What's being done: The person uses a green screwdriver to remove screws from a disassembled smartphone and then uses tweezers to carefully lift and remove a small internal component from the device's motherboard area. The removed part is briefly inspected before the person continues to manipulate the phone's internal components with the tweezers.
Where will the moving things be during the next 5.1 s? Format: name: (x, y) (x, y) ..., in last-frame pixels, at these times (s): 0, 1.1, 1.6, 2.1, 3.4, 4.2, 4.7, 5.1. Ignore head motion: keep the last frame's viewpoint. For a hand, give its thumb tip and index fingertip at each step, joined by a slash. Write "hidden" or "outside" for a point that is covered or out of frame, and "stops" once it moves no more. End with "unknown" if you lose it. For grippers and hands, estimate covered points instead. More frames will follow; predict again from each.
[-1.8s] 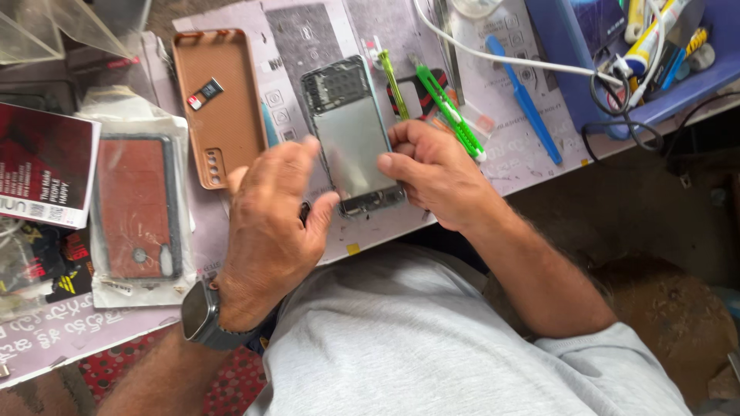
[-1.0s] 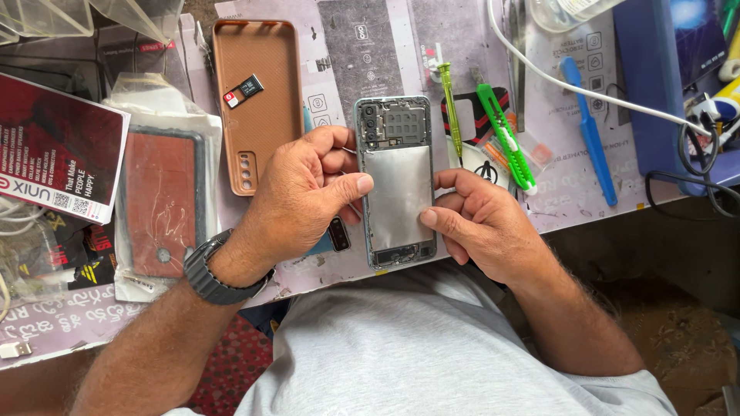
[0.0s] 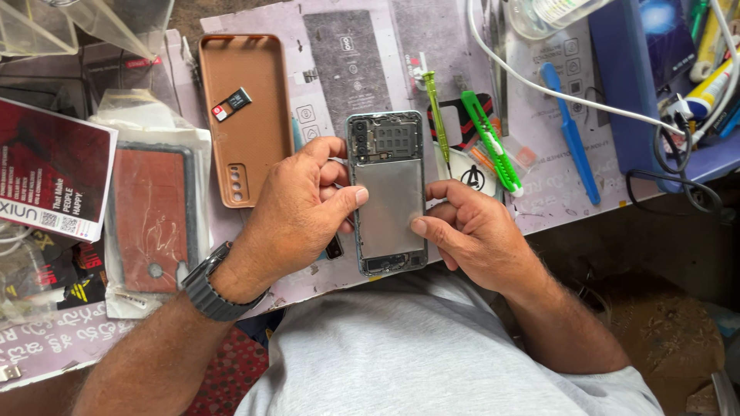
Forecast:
opened smartphone: (388, 193) (358, 171) (273, 128) (250, 144) (358, 144) (374, 142) stops
metal tweezers: (498, 67) (486, 58) (552, 139) (507, 94) (505, 127) (516, 183) (420, 230) (407, 256)
small clear packet with orange labels: (504, 157) (504, 157) (504, 157) (504, 157) (478, 165) (393, 252) (335, 280) (365, 289)
wooden drawer: hidden hidden hidden hidden hidden hidden (252, 291) (245, 309)
green utility knife: (491, 142) (491, 142) (491, 142) (491, 142) (506, 109) (521, 114) stops
left hand: (360, 190)/(358, 159) (365, 141)/(393, 124) (257, 107)/(302, 78) (225, 137)/(265, 100) (370, 123)/(335, 101) (262, 302)/(256, 298) (251, 299)/(264, 303) (274, 305)/(263, 292)
right hand: (417, 224)/(415, 205) (491, 86)/(507, 74) (557, 157)/(566, 141) (508, 115)/(514, 101) (481, 159)/(508, 148) (435, 214)/(447, 204) (374, 247)/(377, 242) (379, 274)/(384, 253)

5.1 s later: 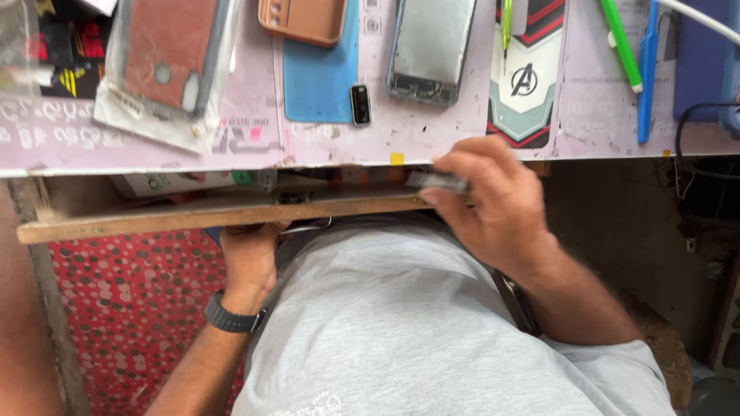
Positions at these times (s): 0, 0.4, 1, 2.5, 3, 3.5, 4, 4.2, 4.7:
opened smartphone: (431, 37) (431, 37) (431, 37) (471, 96) (441, 53) (438, 53) (445, 62) (448, 63) (446, 58)
metal tweezers: (445, 181) (485, 111) (557, 47) outside (523, 60) (448, 79) (454, 75) (456, 75) (484, 30)
yellow-green screwdriver: (506, 25) (506, 25) outside hidden outside stops
left hand: (280, 213)/(270, 198) (293, 194)/(281, 181) (429, 95)/(406, 52) (473, 94)/(462, 8) outside/(496, 24) outside/(483, 31) outside/(492, 36) outside/(494, 37) outside/(496, 44)
right hand: (419, 187)/(434, 163) (462, 125)/(484, 100) (540, 62)/(568, 47) (530, 30)/(542, 6) (523, 91)/(517, 47) (460, 96)/(469, 62) (468, 83)/(475, 54) (469, 85)/(476, 55) (479, 65)/(485, 28)

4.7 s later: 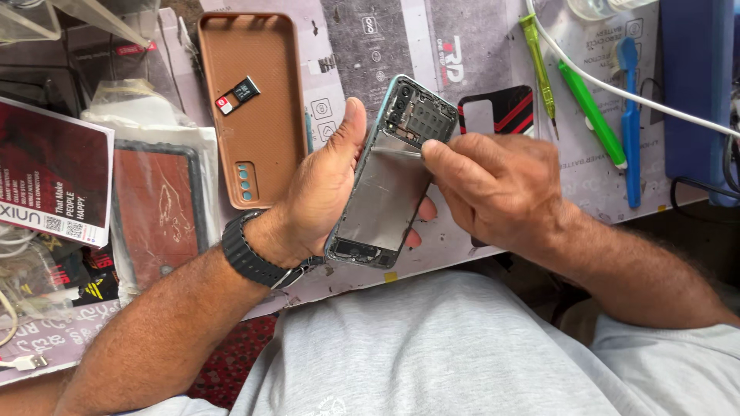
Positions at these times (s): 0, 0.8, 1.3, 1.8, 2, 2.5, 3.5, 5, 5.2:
opened smartphone: (391, 172) (394, 165) (390, 159) (390, 154) (384, 152) (390, 152) stops
metal tweezers: (416, 151) (405, 173) (391, 199) (403, 174) (396, 184) (379, 221) (391, 192) (381, 216) (384, 208)
left hand: (349, 103)/(436, 151) (352, 97)/(434, 145) (347, 90)/(433, 130) (348, 88)/(435, 129) (342, 87)/(431, 123) (345, 86)/(426, 120) (359, 92)/(429, 122) stops
right hand: (422, 176)/(413, 159) (425, 192)/(419, 170) (412, 198)/(405, 181) (409, 195)/(403, 177) (411, 197)/(398, 181) (400, 221)/(392, 205) (394, 210)/(388, 197) (406, 222)/(393, 212) (407, 219)/(396, 209)

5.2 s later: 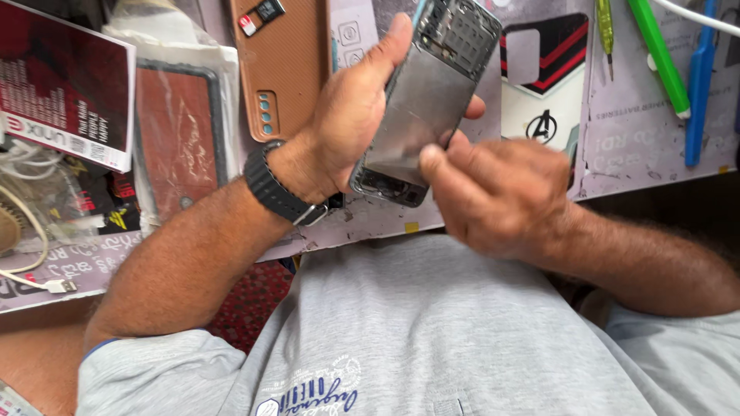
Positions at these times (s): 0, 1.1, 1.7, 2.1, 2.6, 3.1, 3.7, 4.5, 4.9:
opened smartphone: (427, 98) (433, 99) (429, 99) (429, 104) (435, 99) (438, 108) (438, 115) (437, 126) (439, 127)
metal tweezers: (414, 164) (395, 199) (402, 192) (417, 172) (428, 140) (462, 92) (479, 84) (478, 94) (471, 102)
left hand: (396, 23)/(472, 67) (394, 22)/(472, 61) (395, 23)/(476, 63) (395, 30)/(470, 76) (401, 28)/(474, 83) (401, 31)/(481, 97) (405, 40)/(477, 101) (406, 47)/(474, 109) (409, 47)/(478, 103)
right hand: (438, 179)/(427, 166) (418, 187)/(409, 175) (428, 171)/(423, 161) (441, 160)/(435, 145) (446, 157)/(446, 139) (461, 135)/(465, 114) (478, 109)/(486, 90) (496, 105)/(503, 86) (494, 96)/(498, 83)

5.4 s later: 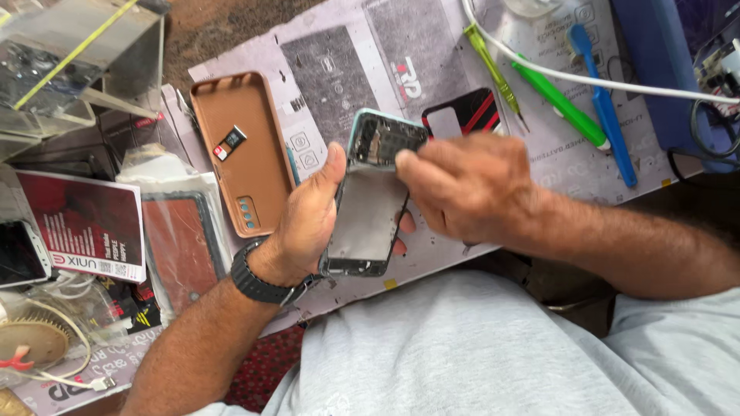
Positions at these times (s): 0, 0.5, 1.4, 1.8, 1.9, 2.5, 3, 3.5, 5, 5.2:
opened smartphone: (372, 194) (368, 191) (371, 192) (365, 192) (368, 188) (369, 206) (363, 224) (366, 229) stops
metal tweezers: (391, 168) (393, 142) (396, 140) (390, 164) (372, 194) (389, 153) (368, 154) (371, 161) (374, 158) (374, 166)
left hand: (333, 144)/(405, 172) (328, 143)/(402, 167) (330, 146)/(402, 167) (300, 136)/(407, 163) (293, 134)/(401, 157) (352, 187)/(391, 146) (377, 216)/(379, 132) (388, 215)/(392, 143) (387, 219)/(396, 147) (387, 219)/(396, 148)
right hand: (407, 159)/(408, 149) (407, 155)/(409, 147) (404, 159)/(406, 151) (386, 184)/(383, 147) (378, 205)/(367, 160) (404, 172)/(398, 147) (391, 192)/(377, 152) (391, 181)/(380, 157) (394, 177)/(390, 158) (391, 176)/(387, 153)

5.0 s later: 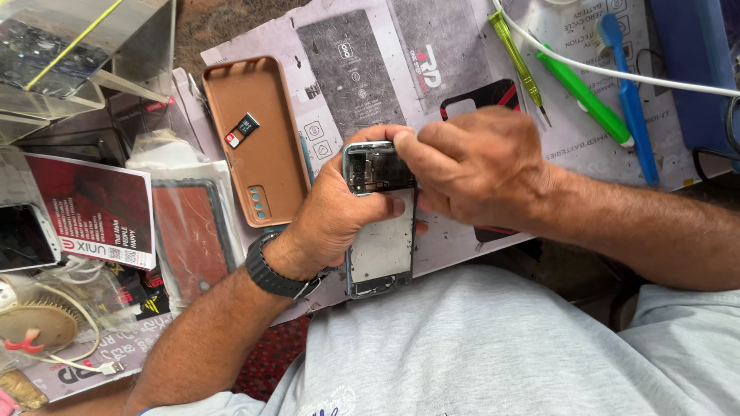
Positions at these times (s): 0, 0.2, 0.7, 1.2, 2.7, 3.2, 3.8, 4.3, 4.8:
opened smartphone: (379, 220) (381, 221) (378, 211) (383, 200) (372, 188) (365, 187) (360, 170) stops
metal tweezers: (390, 149) (389, 157) (403, 151) (373, 179) (426, 238) (404, 227) (385, 219) (389, 209) (391, 206)
left hand: (401, 211)/(412, 138) (400, 211)/(411, 139) (389, 208)/(399, 121) (401, 217)/(389, 122) (309, 164)/(363, 141) (307, 157)/(362, 138) (305, 137)/(359, 131) (307, 133)/(364, 120) (312, 136)/(368, 128)
right hand: (409, 168)/(405, 149) (406, 167)/(403, 144) (416, 165)/(419, 145) (391, 190)/(382, 167) (394, 234)/(381, 217) (362, 217)/(356, 202) (348, 212)/(347, 200) (349, 205)/(349, 194) (347, 203)/(351, 193)

